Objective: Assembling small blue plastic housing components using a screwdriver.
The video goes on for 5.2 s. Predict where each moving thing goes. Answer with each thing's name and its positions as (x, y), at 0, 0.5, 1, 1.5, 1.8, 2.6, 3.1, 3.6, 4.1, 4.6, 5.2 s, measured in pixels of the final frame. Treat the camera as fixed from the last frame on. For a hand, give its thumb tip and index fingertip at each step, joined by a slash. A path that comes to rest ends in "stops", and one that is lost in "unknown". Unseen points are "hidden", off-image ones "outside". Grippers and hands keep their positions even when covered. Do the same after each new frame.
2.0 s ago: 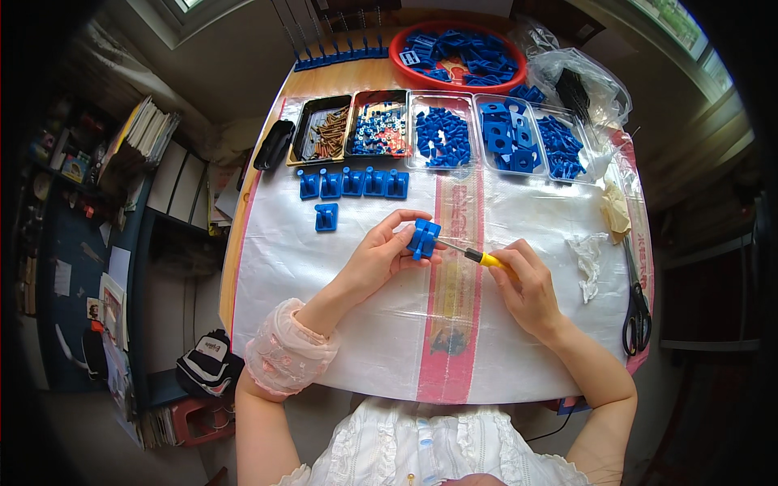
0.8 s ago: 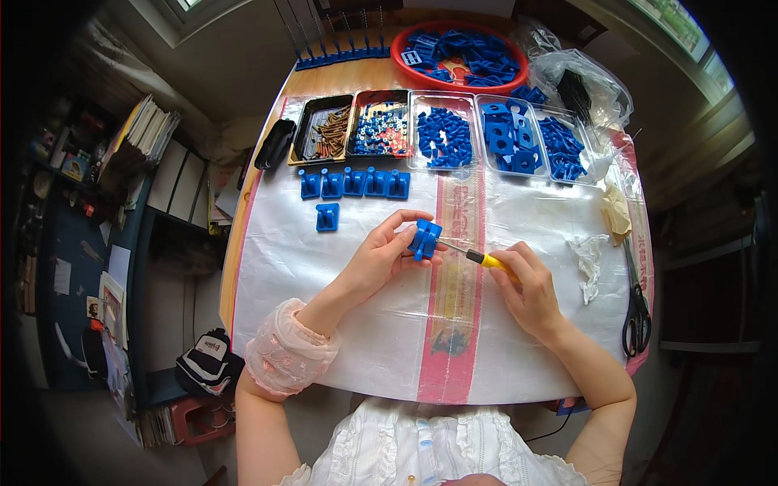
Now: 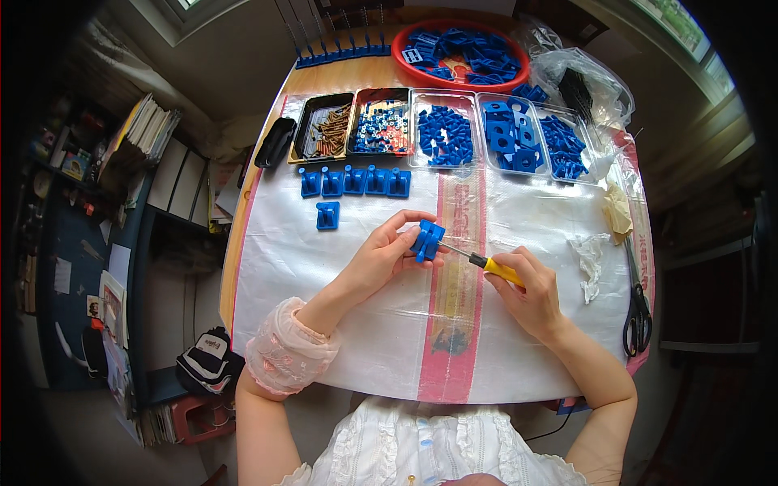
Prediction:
left hand: (417, 226)/(435, 219) (413, 223)/(433, 215) (412, 222)/(431, 214) (412, 220)/(431, 213) (411, 219)/(430, 212) (409, 218)/(428, 211) (410, 219)/(430, 213) (406, 216)/(426, 211) stops

